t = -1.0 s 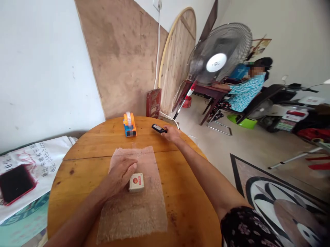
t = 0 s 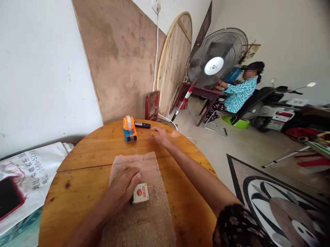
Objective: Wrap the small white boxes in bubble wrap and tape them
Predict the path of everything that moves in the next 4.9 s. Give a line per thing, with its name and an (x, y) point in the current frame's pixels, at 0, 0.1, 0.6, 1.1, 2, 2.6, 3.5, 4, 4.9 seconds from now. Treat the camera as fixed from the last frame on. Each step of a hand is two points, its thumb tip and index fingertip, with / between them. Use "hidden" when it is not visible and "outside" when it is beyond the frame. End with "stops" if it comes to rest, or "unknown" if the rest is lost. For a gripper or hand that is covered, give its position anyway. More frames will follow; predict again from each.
left hand: (139, 174)/(143, 174) (139, 174)/(142, 172) (138, 176)/(142, 175) (139, 175)/(141, 178) (129, 166)/(133, 165) (131, 176)/(135, 172) (128, 172)/(133, 167) (129, 172)/(133, 170) (128, 172)/(134, 170)
right hand: (153, 133)/(149, 129) (155, 142)/(151, 139) (147, 172)/(141, 172) (147, 173)/(143, 168) (148, 169)/(143, 163) (147, 175)/(143, 174) (144, 200)/(136, 175) (142, 205)/(131, 184) (151, 188)/(137, 173)

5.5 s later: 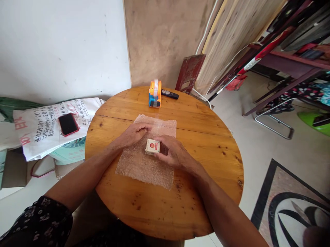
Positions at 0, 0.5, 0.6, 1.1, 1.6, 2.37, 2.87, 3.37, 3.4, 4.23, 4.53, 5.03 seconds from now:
small white box with red logo: (153, 147) (153, 145) (153, 146) (152, 145) (151, 145) (154, 147) (153, 153) (150, 157) (150, 156) (149, 155) (151, 154) (150, 150)
sheet of bubble wrap: (148, 154) (148, 154) (148, 154) (150, 152) (152, 143) (155, 139) (153, 143) (152, 140) (153, 139) (147, 145) (148, 145) (149, 139)
left hand: (148, 130)/(153, 130) (148, 130)/(153, 130) (148, 130)/(152, 129) (140, 167)/(143, 161) (142, 164)/(143, 167) (153, 143)/(151, 144) (154, 148)/(150, 151) (155, 147)/(154, 149) (155, 147)/(154, 149) (136, 148)/(135, 144) (132, 149)/(128, 145) (134, 148)/(127, 151)
right hand: (155, 154)/(151, 141) (155, 153)/(152, 141) (155, 154)/(152, 141) (155, 153)/(152, 142) (155, 152)/(152, 139) (161, 146)/(167, 146) (163, 150)/(167, 151) (156, 162)/(155, 157) (155, 162)/(155, 157) (153, 162)/(153, 156) (154, 162)/(154, 156) (154, 155)/(153, 154)

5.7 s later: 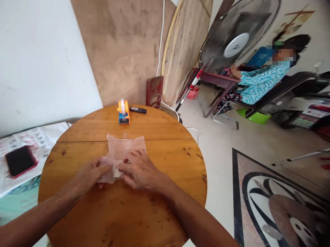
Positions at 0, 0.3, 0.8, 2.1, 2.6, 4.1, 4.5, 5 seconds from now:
sheet of bubble wrap: (122, 156) (122, 157) (119, 155) (129, 159) (129, 158) (120, 158) (123, 157) (125, 157)
left hand: (113, 168)/(112, 171) (115, 167)/(114, 168) (110, 166)/(103, 171) (117, 170)/(120, 169) (117, 171)/(122, 169) (122, 167)/(118, 169) (121, 169)/(118, 169) (122, 170)/(119, 168)
right hand: (122, 177)/(119, 172) (121, 176)/(118, 172) (120, 174)/(117, 170) (141, 158)/(145, 159) (138, 166)/(142, 154) (127, 170)/(122, 149) (134, 148)/(125, 141) (127, 145)/(124, 149)

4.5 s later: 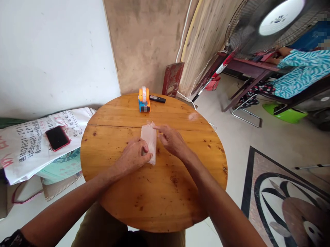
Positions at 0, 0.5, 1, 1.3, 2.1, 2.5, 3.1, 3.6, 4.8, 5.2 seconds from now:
small white box with red logo: hidden hidden hidden hidden hidden hidden hidden hidden (150, 155) (151, 149)
sheet of bubble wrap: (149, 143) (151, 144) (150, 141) (150, 143) (150, 141) (150, 141) (149, 140) (146, 153) (150, 153) (151, 145)
left hand: (148, 154)/(146, 153) (149, 155)/(147, 152) (150, 154)/(155, 149) (150, 154)/(155, 149) (150, 154)/(154, 150) (150, 154)/(155, 151) (149, 153)/(154, 149) (146, 153)/(140, 139) (151, 157)/(152, 153) (153, 142)/(154, 143)
right hand: (160, 136)/(151, 129) (152, 132)/(148, 136) (156, 129)/(156, 125) (152, 129)/(155, 131) (151, 129)/(152, 126) (149, 128)/(150, 126) (148, 128)/(151, 127) (150, 151)/(149, 153) (153, 147)/(152, 145) (151, 151)/(154, 128)

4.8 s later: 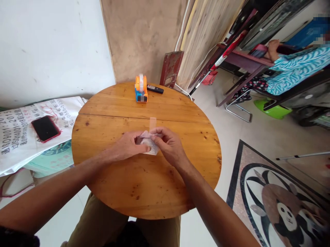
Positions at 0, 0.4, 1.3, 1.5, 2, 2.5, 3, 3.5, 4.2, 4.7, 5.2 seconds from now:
small white box with red logo: (148, 145) (150, 138) (153, 140) (153, 140) (153, 142) (147, 141) (148, 143) (148, 141) stops
sheet of bubble wrap: (148, 143) (150, 135) (153, 137) (153, 138) (154, 140) (147, 140) (148, 143) (147, 141) stops
left hand: (149, 147)/(150, 143) (152, 132)/(152, 133) (154, 138)/(156, 132) (155, 141)/(156, 134) (156, 144)/(158, 137) (151, 136)/(150, 139) (151, 136)/(149, 142) (147, 138)/(150, 138) (146, 134)/(149, 136) (146, 134)/(149, 135) (147, 135)/(147, 133)
right hand: (152, 137)/(150, 135) (150, 140)/(152, 118) (161, 128)/(160, 116) (160, 125)/(160, 118) (160, 126)/(163, 120) (154, 133)/(153, 124) (154, 133)/(150, 123) (155, 133)/(151, 123) (152, 138)/(143, 130) (154, 143)/(143, 136) (157, 144)/(148, 138)

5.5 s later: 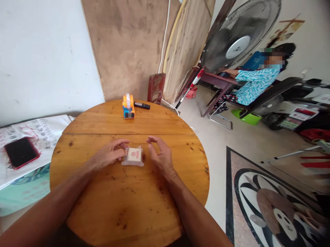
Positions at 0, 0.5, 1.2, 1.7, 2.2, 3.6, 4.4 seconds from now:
small white box with red logo: (135, 155) (134, 155) (133, 151) (133, 151) (133, 151) (132, 151) (129, 150)
sheet of bubble wrap: (133, 157) (133, 156) (132, 152) (132, 152) (132, 152) (132, 152) (128, 151)
left hand: (128, 153)/(130, 144) (130, 153)/(129, 140) (123, 140)/(122, 135) (122, 140)/(121, 136) (119, 141)/(121, 135) (130, 151)/(133, 143) (130, 151)/(133, 145)
right hand: (151, 145)/(148, 139) (145, 146)/(141, 141) (148, 143)/(146, 138) (148, 143)/(145, 139) (147, 142)/(145, 138) (134, 145)/(130, 145) (130, 152)/(129, 148)

